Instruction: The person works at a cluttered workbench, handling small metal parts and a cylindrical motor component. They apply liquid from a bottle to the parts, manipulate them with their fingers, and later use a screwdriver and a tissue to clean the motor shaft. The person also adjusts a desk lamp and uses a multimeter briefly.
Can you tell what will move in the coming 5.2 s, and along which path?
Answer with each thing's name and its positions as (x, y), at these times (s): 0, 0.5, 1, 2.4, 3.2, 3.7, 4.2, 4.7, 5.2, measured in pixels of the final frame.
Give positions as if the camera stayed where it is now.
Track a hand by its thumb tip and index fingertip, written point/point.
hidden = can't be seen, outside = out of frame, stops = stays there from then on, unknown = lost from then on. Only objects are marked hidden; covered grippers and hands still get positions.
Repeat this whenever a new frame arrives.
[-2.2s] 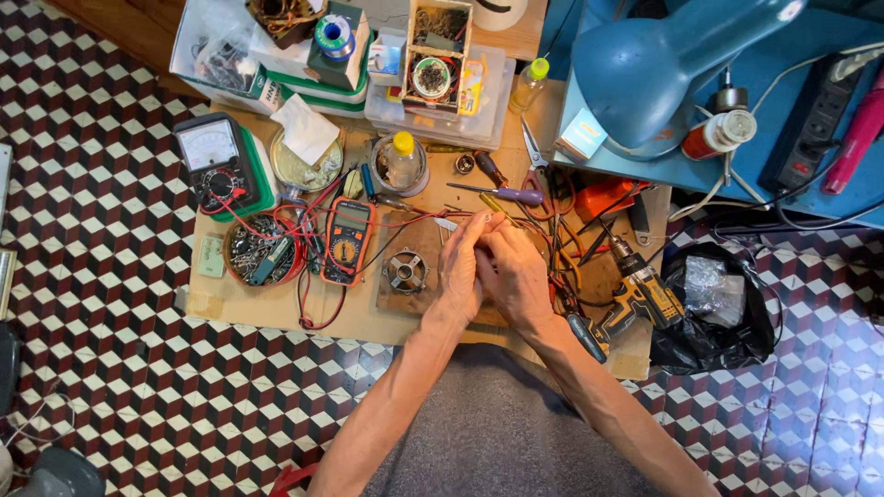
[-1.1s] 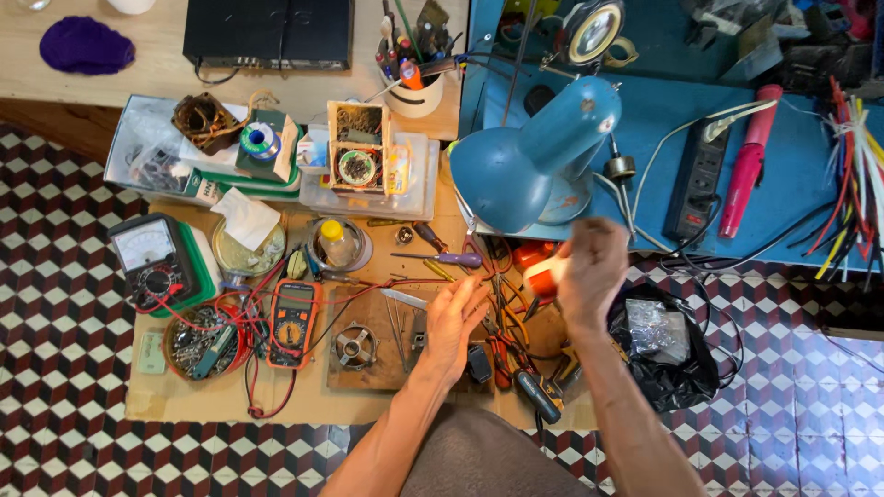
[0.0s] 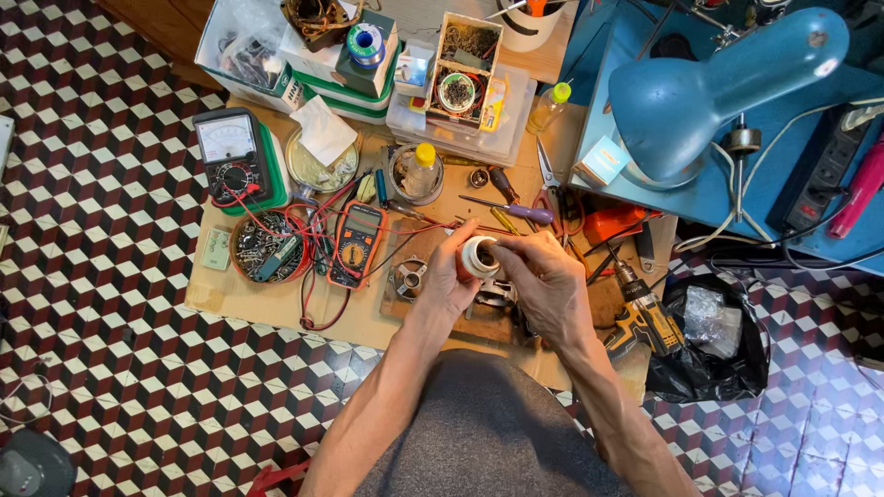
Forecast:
white bottle with red label: (477, 257) (474, 257) (480, 255) (711, 183) (741, 189) stops
white bottle cap: (514, 256) (495, 254) (511, 259) (737, 174) (768, 184) stops
small light blue box: (601, 163) (601, 163) (601, 163) (601, 163) (607, 193) (609, 176) (576, 160) (614, 206) (750, 345)
left hand: (468, 220)/(478, 232) (465, 216)/(478, 231) (471, 217)/(481, 231) (471, 235)/(477, 237) (454, 238)/(458, 241) (484, 248)/(489, 252) (507, 251)/(511, 251) (529, 271)/(532, 276) (600, 310)/(597, 315)
right hand: (499, 256)/(496, 241) (496, 259)/(500, 246) (540, 235)/(534, 236) (705, 174)/(756, 163) (589, 216)/(624, 187) (593, 191)/(634, 164) (543, 253)/(547, 244) (596, 217)/(640, 198) (705, 346)/(733, 356)

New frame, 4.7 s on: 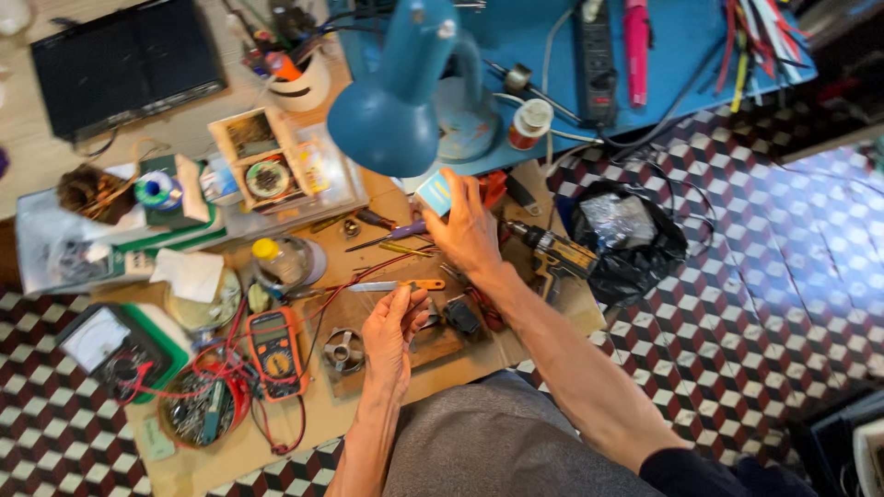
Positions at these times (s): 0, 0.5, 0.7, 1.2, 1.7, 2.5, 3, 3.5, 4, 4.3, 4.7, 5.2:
small light blue box: (435, 193) (627, 225) hidden hidden hidden hidden hidden hidden hidden hidden hidden hidden
left hand: (403, 292)/(413, 290) (480, 285)/(485, 288) (451, 272)/(458, 272) (370, 292)/(384, 285) (343, 318)/(357, 308) (307, 326)/(325, 320) (297, 324)/(326, 316) (297, 316)/(331, 312) (312, 318)/(338, 312) (313, 318)/(331, 316) (287, 318)/(326, 314) (314, 324)/(327, 320)
right hand: (429, 210)/(451, 174) (598, 247)/(625, 240) (507, 258)/(505, 255) (396, 278)/(387, 279) (358, 300)/(358, 303) (354, 306)/(348, 302) (355, 307)/(345, 302) (346, 310)/(352, 309) (321, 328)/(325, 319) (351, 312)/(351, 313) (350, 316)/(348, 317) (357, 319)/(357, 316)

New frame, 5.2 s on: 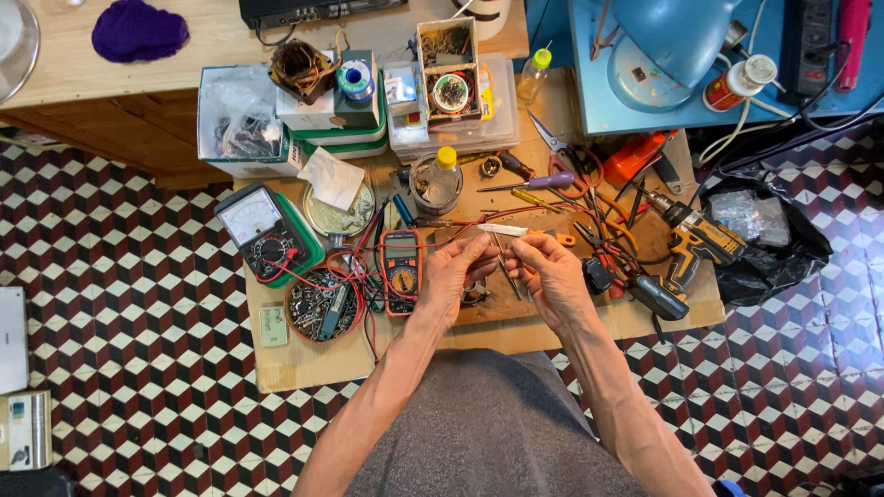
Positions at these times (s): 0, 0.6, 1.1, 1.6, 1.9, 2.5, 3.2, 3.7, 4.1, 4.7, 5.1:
small metal washer: hidden hidden hidden hidden (586, 181) hidden hidden hidden (584, 117) stops
left hand: (479, 239)/(486, 241) (503, 235)/(508, 231) (532, 201)/(531, 202) (538, 196)/(538, 197) (531, 186)/(541, 190) (547, 196)/(543, 194) (555, 170)/(551, 171) (508, 254)/(503, 252) (520, 254)/(517, 253) (518, 260)/(513, 258) (528, 254)/(522, 250)
right hand: (524, 244)/(521, 242) (604, 155)/(595, 160) (592, 131)/(587, 143) (605, 156)/(596, 159) (605, 165)/(587, 167) (598, 166)/(583, 163) (605, 140)/(596, 142) (597, 110)/(590, 104) (611, 109)/(610, 109) (600, 136)/(605, 113) (610, 139)/(609, 129)

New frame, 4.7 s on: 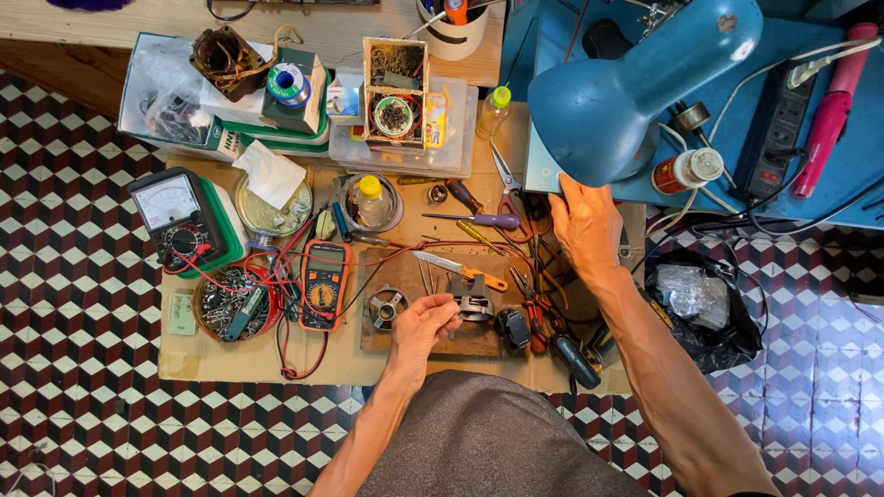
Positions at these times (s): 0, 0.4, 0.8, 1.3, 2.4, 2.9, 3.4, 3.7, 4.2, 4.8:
left hand: (449, 307)/(448, 300) (457, 304)/(457, 296) (469, 293)/(468, 286) (471, 289)/(471, 282) (477, 286)/(475, 268) (462, 333)/(463, 320) (448, 351)/(449, 338) (441, 352)/(442, 339) (522, 284)/(520, 270) (582, 193)/(573, 187)
right hand: (554, 198)/(563, 177) (564, 204)/(562, 194) (564, 194)/(567, 188) (567, 197)/(564, 183) (498, 286)/(490, 281) (480, 326)/(472, 331) (464, 343)/(455, 346) (459, 341)/(448, 349) (600, 281)/(578, 279) (694, 129)/(717, 117)

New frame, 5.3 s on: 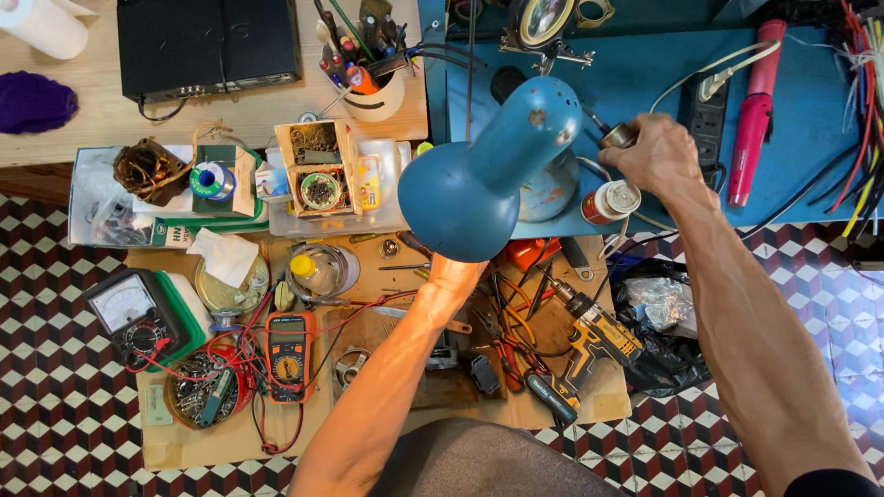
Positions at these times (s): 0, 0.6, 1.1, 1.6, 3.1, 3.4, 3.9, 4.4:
cylindrical motor rotor with shaft: (619, 138) (558, 312) (320, 386) (284, 362) (380, 336) stops
left hand: (493, 217)/(492, 212) (413, 311)/(414, 298) (212, 314)/(206, 309) (244, 299)/(250, 299) (344, 327)/(354, 317) (333, 325)/(348, 319) (346, 333)/(359, 326) (354, 330)/(359, 323)
right hand: (602, 155)/(628, 135) (557, 324)/(569, 294) (308, 406)/(340, 378) (277, 373)/(292, 365) (382, 347)/(378, 327) (381, 347)/(383, 325) (391, 344)/(384, 324) (381, 345)/(381, 330)

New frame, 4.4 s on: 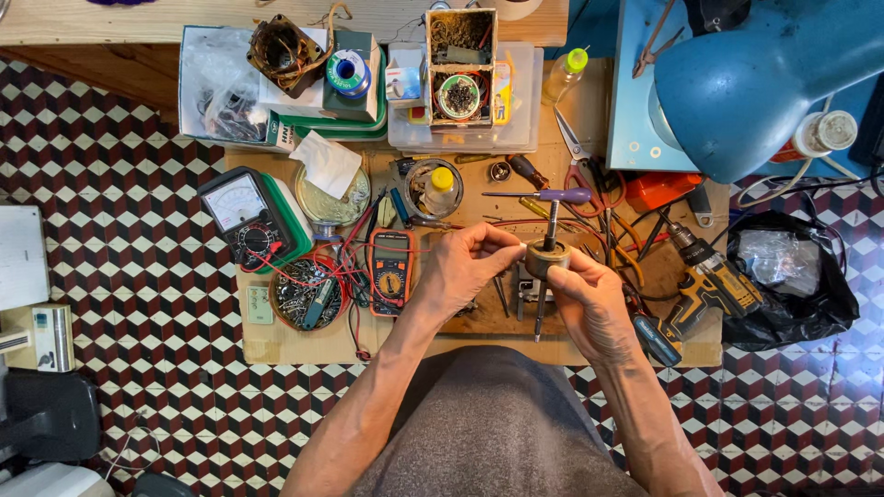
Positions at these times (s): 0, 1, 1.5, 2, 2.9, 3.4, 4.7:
cylindrical motor rotor with shaft: (547, 260) (523, 256) (527, 257) (514, 253) (518, 263) (528, 266) (525, 268)
small scrap of white tissue: (524, 250) (501, 232) (490, 222) (493, 234) (497, 244) (506, 247) (498, 237)
left hand: (519, 251)/(517, 245) (502, 232)/(501, 235) (486, 231)/(483, 233) (493, 242)/(489, 241) (503, 261)/(519, 244) (504, 260)/(513, 250) (499, 251)/(506, 248)
right hand: (555, 271)/(543, 254) (516, 269)/(519, 249) (517, 265)/(524, 253) (501, 269)/(523, 245) (518, 290)/(515, 250) (527, 292)/(523, 261) (552, 270)/(505, 273)

